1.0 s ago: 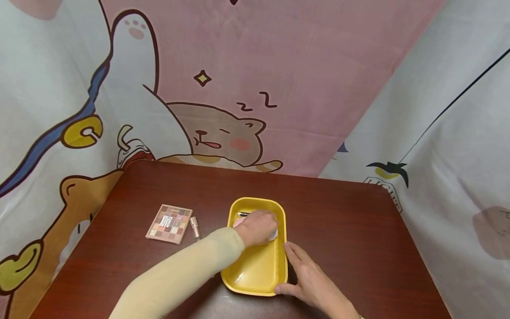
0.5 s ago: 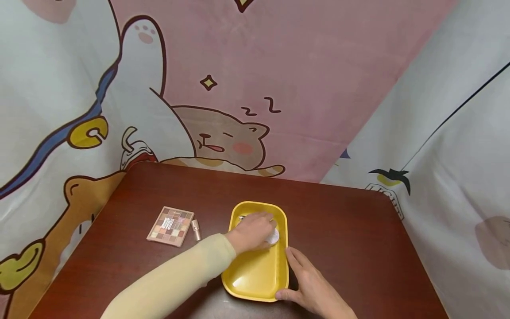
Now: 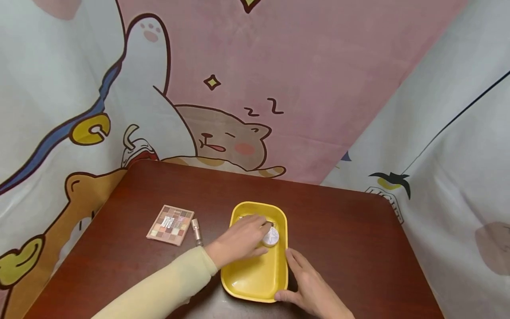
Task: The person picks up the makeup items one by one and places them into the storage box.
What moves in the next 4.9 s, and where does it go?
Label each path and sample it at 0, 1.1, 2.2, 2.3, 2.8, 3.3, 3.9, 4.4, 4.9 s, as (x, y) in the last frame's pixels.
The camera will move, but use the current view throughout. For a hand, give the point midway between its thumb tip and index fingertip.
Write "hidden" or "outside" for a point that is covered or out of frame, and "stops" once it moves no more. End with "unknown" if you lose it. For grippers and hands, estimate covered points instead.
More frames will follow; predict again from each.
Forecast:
lipstick tube: (197, 230) (197, 230) (197, 230) (197, 230) (197, 230) (198, 232) (199, 231) (206, 228) (211, 228)
left hand: (274, 239) (246, 229) (212, 223) (210, 224) (206, 230) (206, 231) (208, 229) (215, 225) (221, 225)

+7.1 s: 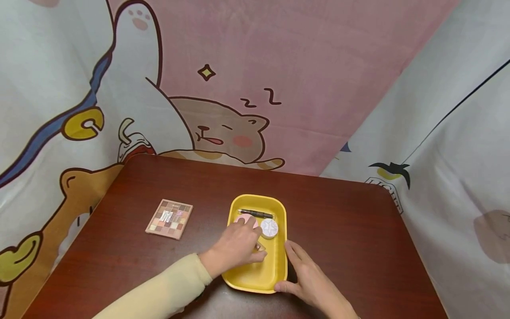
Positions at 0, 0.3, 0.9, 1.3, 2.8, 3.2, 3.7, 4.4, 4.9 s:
lipstick tube: (258, 245) (258, 249) hidden hidden hidden (247, 243) stops
left hand: (265, 246) (264, 251) (262, 249) (262, 246) (263, 237) (259, 226) (245, 217) (223, 211) (208, 218)

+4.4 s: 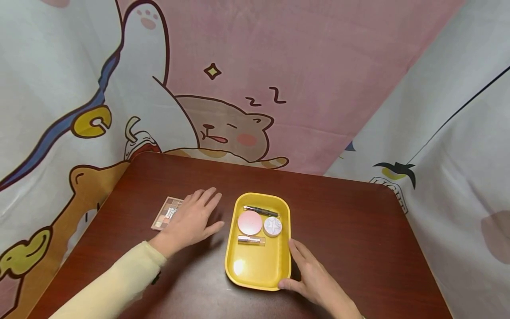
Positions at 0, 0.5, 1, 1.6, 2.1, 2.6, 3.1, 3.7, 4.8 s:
eyeshadow palette: (173, 215) (173, 215) (173, 215) (173, 215) (175, 217) (175, 217) (174, 218) (180, 217) (213, 223)
left hand: (227, 209) (212, 215) (200, 219) (189, 220) (187, 220) (188, 220) (188, 221) (193, 220) (224, 225)

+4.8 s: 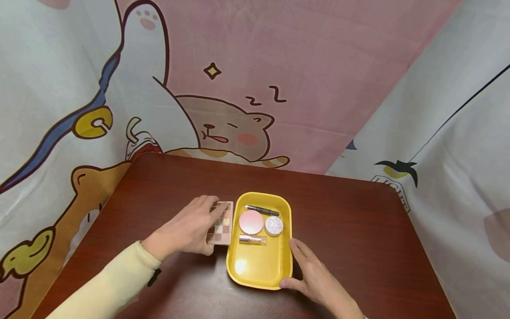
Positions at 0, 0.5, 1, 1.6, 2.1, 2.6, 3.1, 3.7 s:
eyeshadow palette: (214, 222) (237, 227) (255, 243) (258, 257) stops
left hand: (225, 224) (249, 229) (267, 245) (271, 261) (270, 262) (273, 261) (275, 259) (275, 248)

